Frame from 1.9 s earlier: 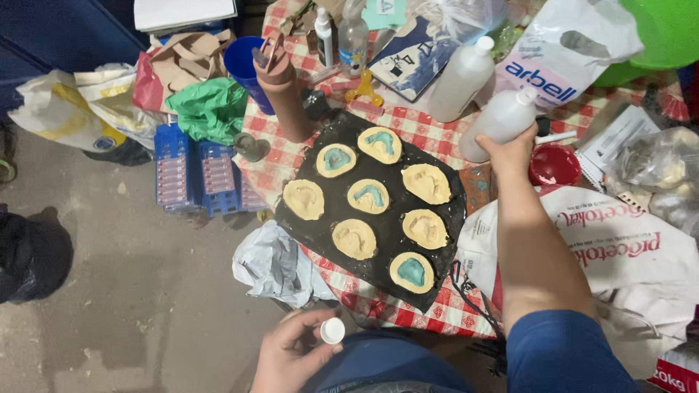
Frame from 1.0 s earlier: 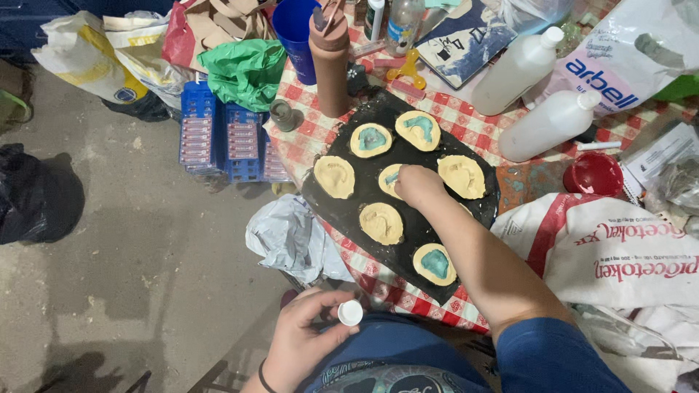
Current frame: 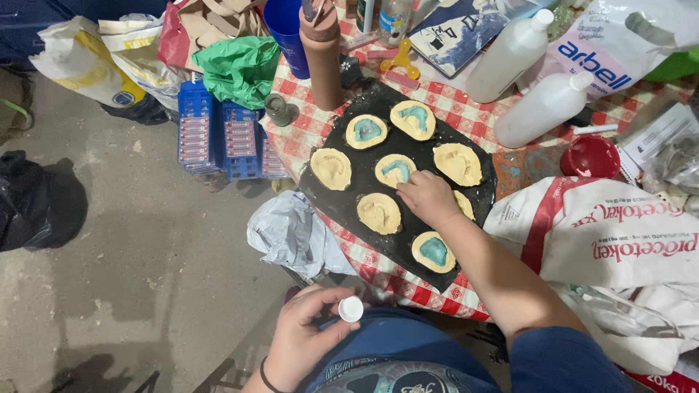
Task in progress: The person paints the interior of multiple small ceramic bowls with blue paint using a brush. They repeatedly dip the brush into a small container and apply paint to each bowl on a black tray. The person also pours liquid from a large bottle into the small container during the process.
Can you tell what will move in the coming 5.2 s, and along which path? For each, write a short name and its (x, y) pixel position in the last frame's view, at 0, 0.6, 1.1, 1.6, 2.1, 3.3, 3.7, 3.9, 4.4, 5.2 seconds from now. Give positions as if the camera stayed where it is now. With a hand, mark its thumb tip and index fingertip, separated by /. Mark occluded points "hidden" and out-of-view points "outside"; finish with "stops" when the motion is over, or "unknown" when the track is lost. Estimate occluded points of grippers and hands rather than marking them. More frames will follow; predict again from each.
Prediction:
small white bottle cap: (351, 309) (349, 316) (346, 319) (346, 322) (344, 324) (329, 306) (330, 303) stops
left hand: (361, 321)/(353, 298) (359, 329)/(350, 304) (356, 332)/(348, 307) (356, 334)/(349, 310) (354, 335)/(346, 311) (339, 317)/(331, 292) (341, 313)/(333, 290) (341, 313)/(334, 288) stops
right hand: (400, 191)/(401, 188) (403, 198)/(406, 199) (410, 187)/(412, 187) (404, 196)/(403, 189) (426, 166)/(419, 157) (422, 115)/(421, 112) (418, 113)/(421, 104) (420, 111)/(417, 108) (435, 111)/(435, 108) (406, 145)/(403, 139)

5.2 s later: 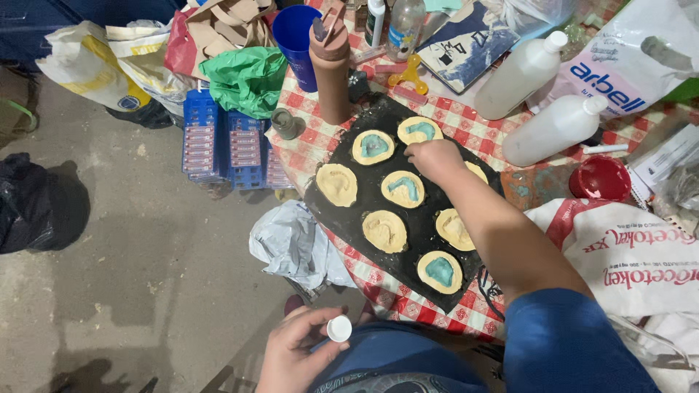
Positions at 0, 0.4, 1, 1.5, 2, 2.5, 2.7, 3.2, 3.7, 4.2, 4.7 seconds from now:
small white bottle cap: (339, 329) (345, 327) (388, 338) (410, 342) (426, 343) (433, 316) (421, 316) (405, 337) (435, 330) (441, 329) (435, 343)
blue-handled paintbrush: hidden hidden hidden (497, 236) (514, 242) (544, 303) (540, 356) outside outside (514, 358) (482, 263)
left hand: (349, 341)/(342, 314) (354, 342)/(349, 316) (392, 355)/(394, 327) (413, 358)/(415, 331) (429, 360)/(429, 331) (434, 334)/(438, 302) (421, 334)/(426, 302) (405, 358)/(408, 320) (438, 349)/(437, 316) (449, 346)/(445, 317) (439, 358)/(434, 329)
right hand: (412, 160)/(408, 154) (465, 152)/(468, 148) (514, 253)/(515, 233) (490, 241)/(504, 241) (512, 245)/(513, 256) (517, 289)/(516, 295) (534, 343)/(507, 328) outside/(443, 384) (482, 373)/(473, 365) (485, 350)/(488, 345) (457, 265)/(460, 269)

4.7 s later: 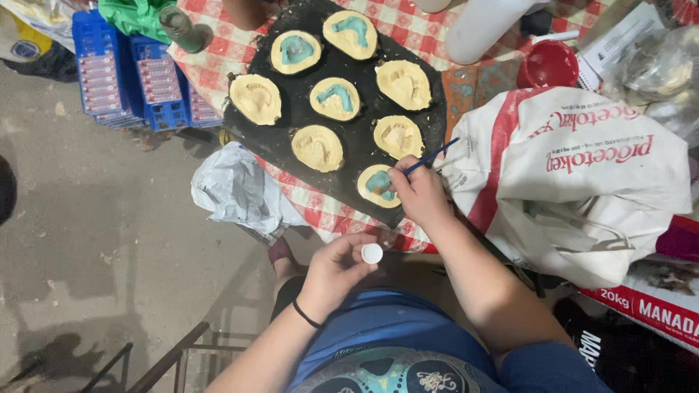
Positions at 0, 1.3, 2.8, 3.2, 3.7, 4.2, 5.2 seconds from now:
small white bottle cap: (371, 253) (363, 261) (371, 263) (373, 260) (377, 262) (380, 265) (374, 240)
blue-handled paintbrush: (417, 165) (375, 146) (421, 195) (421, 201) (424, 197) (448, 180) (456, 261)
left hand: (376, 267)/(370, 239) (369, 275)/(365, 248) (378, 276)/(372, 248) (378, 275)/(375, 247) (382, 277)/(379, 249) (386, 280)/(383, 252) (383, 255)/(377, 225)
right hand: (391, 170)/(395, 175) (361, 164)/(367, 167) (398, 193)/(400, 200) (400, 191)/(398, 190) (397, 192)/(395, 193) (425, 176)/(419, 181) (418, 252)/(408, 249)

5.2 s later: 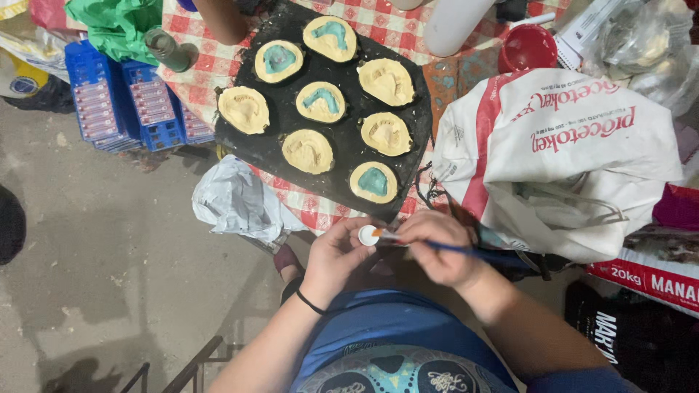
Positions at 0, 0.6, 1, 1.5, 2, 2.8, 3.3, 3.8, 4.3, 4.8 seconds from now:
blue-handled paintbrush: (446, 247) (432, 222) (425, 167) (416, 169) (428, 175) (396, 156) (391, 148) (431, 167) (433, 207) (420, 228)
right hand: (409, 241)/(399, 240) (403, 222)/(402, 220) (399, 167)/(400, 168) (401, 167)/(395, 172) (400, 171)/(397, 171) (384, 160)/(387, 162) (386, 151)/(389, 153) (404, 175)/(402, 182) (410, 199)/(405, 203) (391, 229)/(388, 227)

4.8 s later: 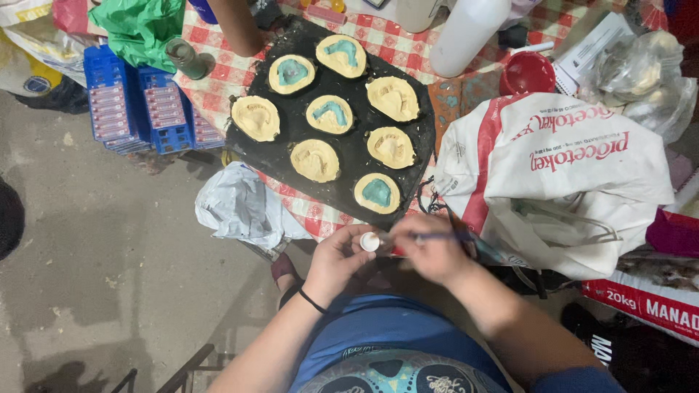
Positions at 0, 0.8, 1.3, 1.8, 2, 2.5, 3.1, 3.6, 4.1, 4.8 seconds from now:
small white bottle cap: (369, 241) (366, 248) (367, 249) (370, 250) (371, 250) (369, 254) (367, 257) (362, 256) (360, 256) (366, 255)
blue-handled paintbrush: (424, 237) (405, 173) (384, 153) (426, 172) (423, 205) (422, 214) (402, 183) (381, 177) (391, 142) (425, 199)
left hand: (376, 257)/(370, 231) (371, 264)/(365, 237) (372, 266)/(367, 240) (376, 266)/(371, 240) (375, 268)/(370, 241) (373, 271)/(369, 244) stops
right hand: (395, 237)/(393, 235) (388, 179)/(388, 182) (369, 163)/(373, 167) (410, 174)/(406, 178) (400, 201)/(401, 201) (404, 208)/(399, 209) (384, 186)/(386, 190) (362, 184)/(366, 189) (373, 162)/(382, 166) (403, 192)/(400, 191)

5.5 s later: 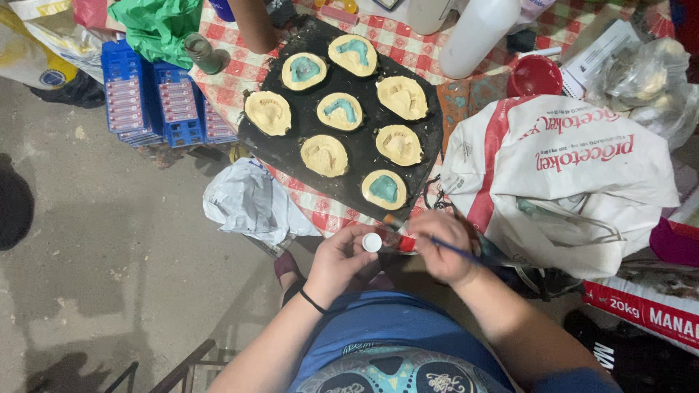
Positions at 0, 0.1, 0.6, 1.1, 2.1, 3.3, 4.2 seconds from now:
small white bottle cap: (371, 242) (372, 240) (371, 243) (367, 244) (368, 246) (375, 225) (389, 199)
blue-handled paintbrush: (441, 243) (441, 270) (418, 180) (422, 167) (386, 159) (433, 227) (446, 192)
left hand: (378, 258)/(372, 233) (379, 254)/(373, 228) (376, 257)/(371, 233) (373, 259)/(368, 234) (373, 262)/(367, 235) (380, 240)/(376, 215) (396, 213)/(391, 188)
right hand: (420, 235)/(408, 231) (403, 265)/(396, 256) (393, 189)/(393, 190) (401, 180)/(399, 180) (370, 171)/(370, 179) (411, 217)/(409, 216) (410, 188)/(405, 187)

